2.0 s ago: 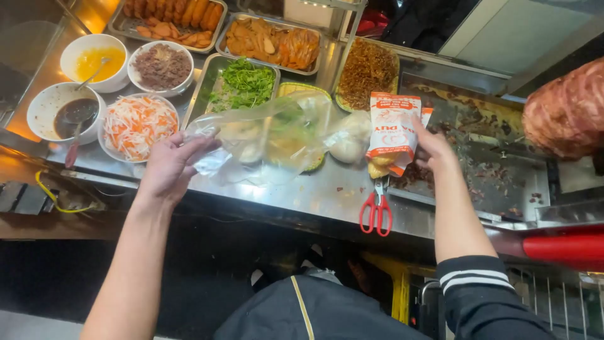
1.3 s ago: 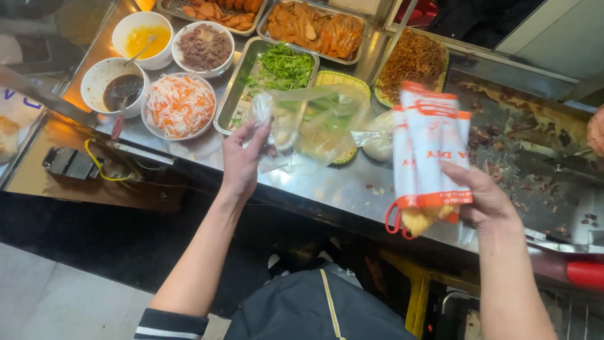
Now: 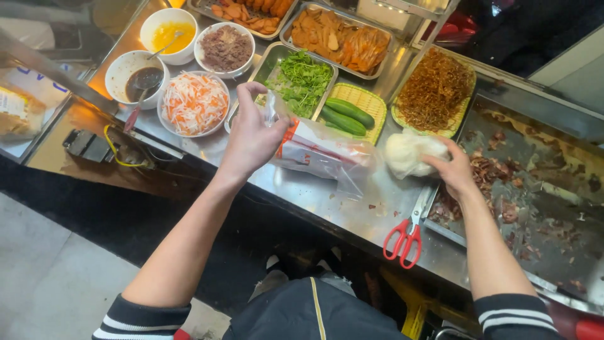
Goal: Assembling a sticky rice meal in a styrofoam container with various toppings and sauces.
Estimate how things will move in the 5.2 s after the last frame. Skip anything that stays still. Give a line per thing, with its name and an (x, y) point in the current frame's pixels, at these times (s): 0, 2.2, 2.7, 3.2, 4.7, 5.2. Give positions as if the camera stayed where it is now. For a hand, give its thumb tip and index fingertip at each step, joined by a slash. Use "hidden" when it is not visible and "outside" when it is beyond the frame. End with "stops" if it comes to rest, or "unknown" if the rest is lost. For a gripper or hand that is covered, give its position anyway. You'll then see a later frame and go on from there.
clear plastic carrier bag: (316, 151) hidden (537, 2) outside hidden hidden
sandwiches in red and white paper sleeves: (319, 151) hidden (493, 3) hidden hidden hidden
white bun wrapped in plastic: (412, 154) hidden (529, 21) hidden hidden hidden
small cucumber sliver: hidden hidden (271, 214) (265, 204) outside outside
left hand: (288, 121)/(268, 89) (333, 155)/(335, 139) (271, 216)/(269, 206) (265, 204)/(270, 206) outside outside

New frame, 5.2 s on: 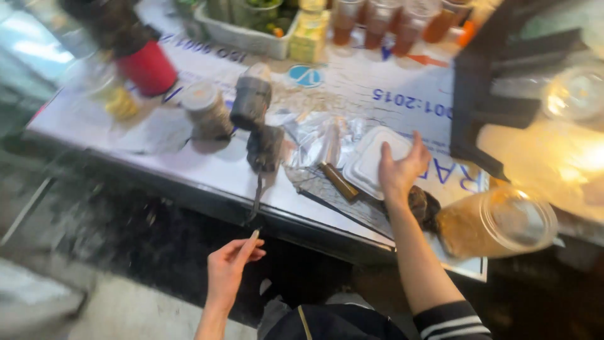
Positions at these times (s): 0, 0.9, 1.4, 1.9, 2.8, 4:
white styrofoam clamshell box of sticky rice: (377, 162) (559, 315) outside outside outside outside
left hand: (255, 242)/(260, 245) (497, 261)/(501, 253) outside outside outside outside
right hand: (379, 145)/(405, 137) (592, 335)/(588, 286) outside outside outside outside

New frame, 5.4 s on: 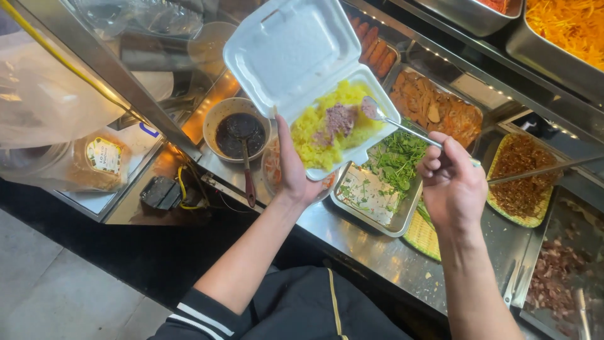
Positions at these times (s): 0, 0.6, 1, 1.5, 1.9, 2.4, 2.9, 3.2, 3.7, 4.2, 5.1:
white styrofoam clamshell box of sticky rice: (311, 94) (300, 97) (284, 99) (257, 116) (303, 137) (494, 239) (439, 220) (394, 236) (355, 235) (369, 236) (389, 228)
long metal pate spoon: (408, 129) (375, 146) (412, 146) (391, 124) (412, 149) (440, 183) hidden hidden hidden hidden hidden
metal tongs: (582, 314) (582, 314) (582, 314) (582, 314) (582, 314) (586, 331) (578, 297) (461, 244) (469, 231) (479, 241) (477, 243)
left hand: (273, 118)/(313, 104) (267, 127)/(297, 109) (250, 136)/(285, 116) (212, 141)/(252, 119) (268, 141)/(302, 139) (477, 218)/(487, 227) (424, 247)/(428, 210) (370, 268)/(384, 230) (322, 264)/(345, 233) (335, 263)/(362, 232) (357, 253)/(376, 225)
right hand: (447, 143)/(432, 134) (403, 153)/(387, 149) (433, 146)/(420, 141) (397, 128)/(388, 122) (369, 174)/(382, 153) outside (585, 329)/(585, 318) (487, 276)/(490, 253) (497, 263)/(494, 245) (496, 262)/(500, 243) (500, 277)/(500, 256)

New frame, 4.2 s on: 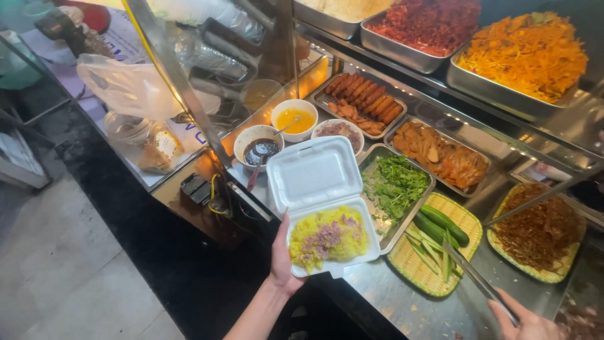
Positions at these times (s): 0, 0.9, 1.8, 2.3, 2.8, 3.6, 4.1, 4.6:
white styrofoam clamshell box of sticky rice: (323, 204) (339, 199) (350, 195) (347, 150) (352, 119) (338, 114) (335, 115) (328, 113)
metal tongs: (479, 281) (487, 276) (542, 273) (448, 152) (362, 113) (408, 103) (412, 115) (423, 109)
left hand: (287, 214)/(321, 205) (304, 207)/(332, 198) (312, 185)/(346, 183) (308, 144)/(340, 146) (318, 116)/(350, 123) (304, 108)/(336, 112) (298, 112)/(327, 114) (293, 110)/(322, 110)
right hand: (491, 300)/(501, 283) (487, 309)/(492, 290) (514, 298)/(524, 285) (448, 176)/(457, 170) (395, 176)/(397, 162) (433, 158)/(435, 146) (425, 153)/(431, 144) (437, 148)/(442, 142)

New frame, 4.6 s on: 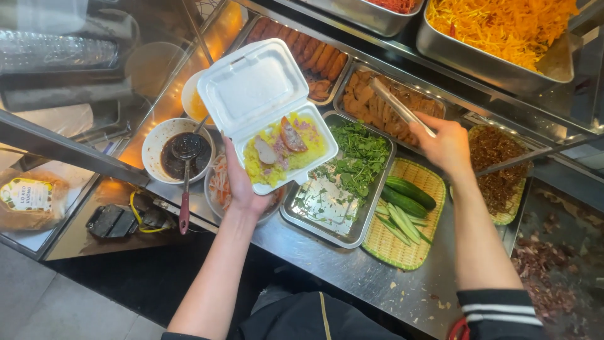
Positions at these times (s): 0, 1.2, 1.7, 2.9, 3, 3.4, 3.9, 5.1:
white styrofoam clamshell box of sticky rice: (269, 118) (189, 119) (202, 93) (211, 93) (210, 91) (218, 86) (210, 86) (203, 89)
metal tongs: (401, 108) (322, 99) (320, 96) (309, 87) (314, 87) (288, 127) (312, 88) (308, 85)
left hand: (218, 129)/(259, 111) (122, 130)/(184, 112) (148, 102)/(200, 92) (162, 102)/(208, 92) (162, 98)/(208, 92) (173, 97)/(218, 90) (160, 95)/(210, 86) (151, 95)/(201, 85)
right hand: (406, 126)/(409, 115) (333, 112)/(338, 99) (327, 113)/(332, 101) (315, 101)/(321, 93) (317, 104)/(324, 95) (321, 132)/(326, 115) (318, 106)/(323, 96) (320, 102)/(321, 91)

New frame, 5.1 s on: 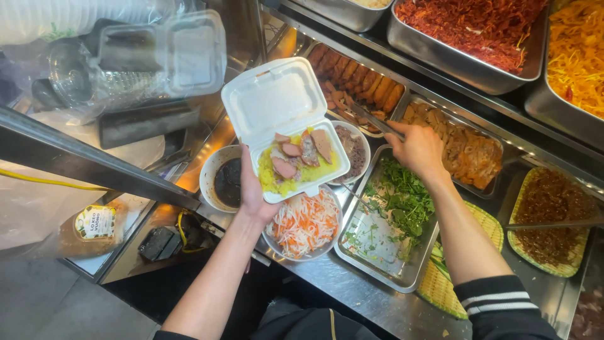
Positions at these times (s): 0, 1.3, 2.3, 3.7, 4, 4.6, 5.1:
white styrofoam clamshell box of sticky rice: (287, 130) (279, 133) (282, 137) (281, 140) (282, 139) (298, 139) (372, 170)
metal tongs: (373, 120) (356, 91) (365, 109) (372, 115) (370, 117) (386, 190) (452, 254)
left hand: (237, 134)/(285, 126) (225, 136)/(276, 126) (230, 142)/(277, 130) (231, 141)/(280, 131) (232, 141)/(281, 132) (256, 140)/(293, 135) (326, 163)/(371, 157)
right hand: (385, 139)/(385, 126) (365, 107)/(368, 97) (371, 128)/(374, 115) (380, 129)/(384, 118) (379, 133)/(381, 121) (416, 216)/(402, 186) (478, 296)/(478, 257)

